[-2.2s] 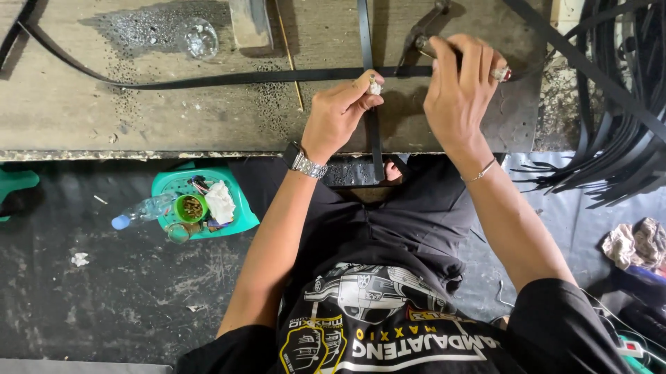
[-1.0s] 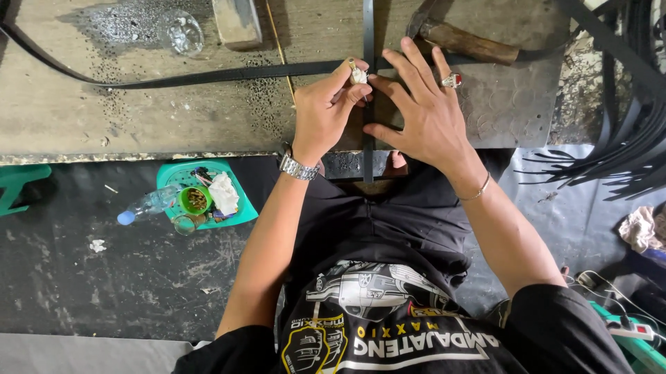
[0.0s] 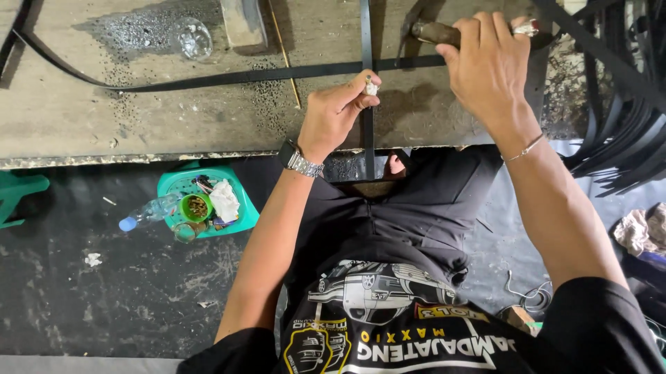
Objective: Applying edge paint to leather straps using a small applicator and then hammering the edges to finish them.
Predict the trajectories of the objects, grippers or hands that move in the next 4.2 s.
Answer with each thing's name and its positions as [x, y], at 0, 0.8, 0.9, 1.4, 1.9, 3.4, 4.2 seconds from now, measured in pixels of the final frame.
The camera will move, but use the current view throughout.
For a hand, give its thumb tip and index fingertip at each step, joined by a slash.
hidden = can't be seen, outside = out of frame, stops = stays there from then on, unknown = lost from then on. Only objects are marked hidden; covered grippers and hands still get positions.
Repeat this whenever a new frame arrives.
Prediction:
claw hammer with wooden handle: [445, 34] [429, 103] [428, 99] [443, 22] [447, 27] [447, 27] [449, 18]
thin metal punch with white-wrapped top: [371, 89] [375, 99] [374, 96] [375, 97] [340, 71] [358, 78] [368, 91]
left hand: [375, 97]/[378, 80] [376, 102]/[382, 78] [377, 103]/[380, 80] [379, 104]/[384, 90] [340, 66]/[344, 55] [366, 85]/[364, 66] [374, 99]/[373, 84]
right hand: [437, 43]/[462, 30] [433, 132]/[449, 120] [423, 127]/[446, 118] [440, 44]/[445, 27] [358, 130]/[370, 91] [356, 136]/[372, 85] [445, 36]/[465, 20]

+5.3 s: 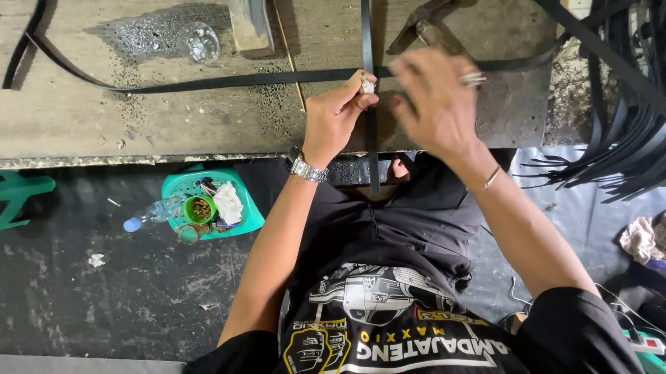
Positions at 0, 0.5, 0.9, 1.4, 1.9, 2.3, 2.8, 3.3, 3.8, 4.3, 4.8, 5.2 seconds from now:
claw hammer with wooden handle: [437, 37] [437, 37] [437, 37] [437, 37] [437, 37] [448, 31] [418, 113] [438, 96] [454, 29] stops
thin metal punch with white-wrapped top: [367, 87] [357, 83] [362, 84] [362, 85] [369, 92] [372, 96] [371, 103] [377, 100] [376, 100] [349, 82] [359, 85] [363, 87]
left hand: [374, 94]/[372, 79] [364, 85]/[362, 74] [370, 90]/[368, 73] [370, 90]/[369, 74] [375, 97]/[372, 76] [376, 102]/[377, 88] [374, 107]/[378, 86] [380, 107]/[382, 89] [379, 104]/[381, 90] [353, 81]/[355, 68] [364, 88]/[363, 75] [370, 93]/[369, 76]
right hand: [401, 92]/[394, 63] [366, 125]/[370, 84] [366, 125]/[373, 85] [365, 126]/[375, 86] [366, 125]/[377, 89] [440, 44]/[464, 33] [412, 135]/[432, 115] [432, 110]/[457, 94] [410, 63]/[401, 41] [363, 125]/[370, 85] [363, 133]/[373, 94] [364, 132]/[371, 92]

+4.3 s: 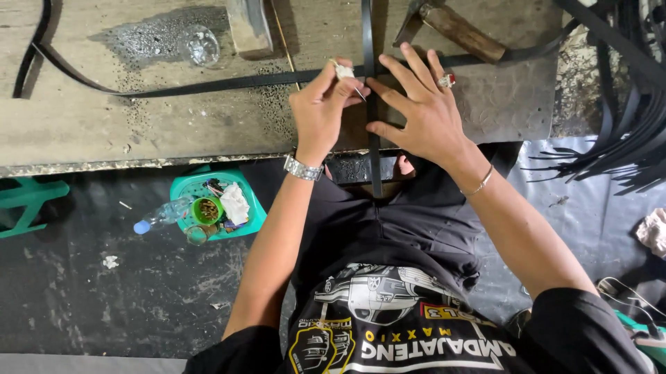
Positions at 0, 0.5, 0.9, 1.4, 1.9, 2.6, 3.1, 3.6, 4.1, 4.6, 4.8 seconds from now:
claw hammer with wooden handle: [454, 28] [454, 28] [454, 28] [453, 11] [427, 105] [451, 18] [449, 19] [449, 19] [449, 19] [449, 19] [444, 7]
thin metal punch with white-wrapped top: [350, 80] [359, 83] [363, 85] [374, 93] [379, 98] [377, 94] [338, 72] [358, 80] [361, 80] [375, 93] [375, 91]
long black leather strap: [368, 50] [366, 50] [366, 50] [366, 44] [366, 44] [366, 44] [368, 36] [367, 37] [368, 38] [367, 30] [367, 30]
left hand: [353, 79]/[355, 66] [365, 86]/[364, 73] [371, 91]/[369, 73] [379, 99]/[380, 85] [380, 104]/[378, 79] [380, 102]/[383, 86] [336, 66]/[338, 53] [365, 81]/[365, 76] [366, 82]/[366, 72] [380, 97]/[380, 86] [378, 97]/[381, 83]
right hand: [365, 123]/[372, 82] [365, 131]/[374, 92] [366, 130]/[372, 90] [451, 30]/[479, 18] [431, 130]/[457, 125] [452, 34]/[471, 15] [362, 118]/[368, 73] [363, 134]/[372, 82] [363, 134]/[374, 87] [433, 51]/[458, 9] [442, 30]/[463, 10]

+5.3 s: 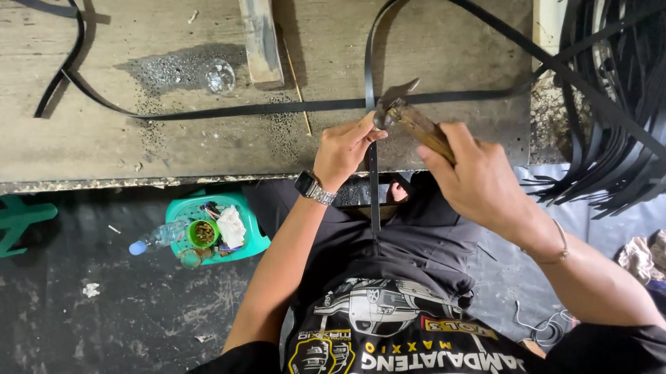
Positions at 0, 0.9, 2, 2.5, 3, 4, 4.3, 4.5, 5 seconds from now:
claw hammer with wooden handle: [421, 127] [434, 68] [434, 68] [434, 68] [434, 68] [425, 132] [420, 124] [442, 81] [431, 71]
thin metal punch with white-wrapped top: [378, 128] [375, 122] [360, 111] [362, 111] [365, 112] [377, 125] [377, 126] [377, 124] [366, 116]
left hand: [376, 130]/[378, 112] [379, 128]/[380, 115] [369, 115]/[363, 99] [373, 115]/[367, 99] [374, 118]/[369, 101] [379, 128]/[381, 112] [379, 129]/[383, 114] [378, 130]/[378, 115] [374, 120]/[375, 116]
right hand: [422, 151]/[438, 139] [408, 119]/[392, 93] [359, 168]/[369, 115] [359, 166]/[369, 114] [360, 166]/[373, 116] [422, 149]/[443, 148] [421, 148]/[440, 149] [435, 104]/[456, 92] [362, 148]/[374, 118]

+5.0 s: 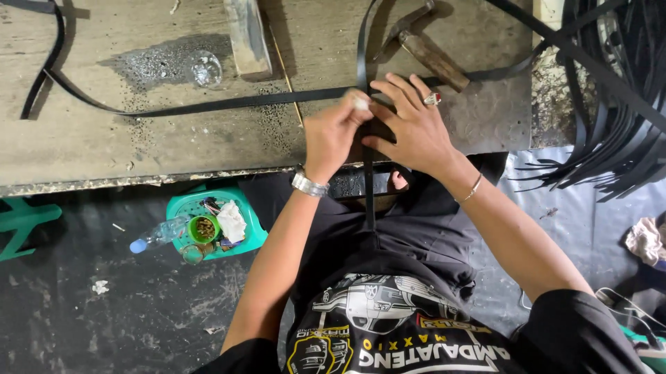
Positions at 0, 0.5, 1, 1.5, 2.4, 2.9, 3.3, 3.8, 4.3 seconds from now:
claw hammer with wooden handle: [427, 57] [427, 57] [427, 57] [427, 57] [427, 57] [427, 57] [427, 57] [421, 46] [419, 122]
thin metal punch with white-wrapped top: [361, 105] [352, 102] [355, 100] [356, 100] [365, 108] [370, 111] [373, 114] [373, 116] [370, 122]
left hand: [370, 108]/[370, 104] [359, 100]/[354, 87] [366, 103]/[358, 86] [370, 104]/[362, 88] [378, 113]/[371, 99] [383, 117]/[376, 100] [380, 119]/[381, 104] [379, 124]/[381, 113] [377, 127]/[370, 136]
right hand: [358, 138]/[370, 106] [357, 153]/[367, 107] [357, 154]/[369, 108] [358, 153]/[369, 105] [364, 124]/[374, 111] [369, 119]/[375, 117] [370, 121]/[378, 118] [425, 66]/[441, 49] [421, 143]/[433, 136]

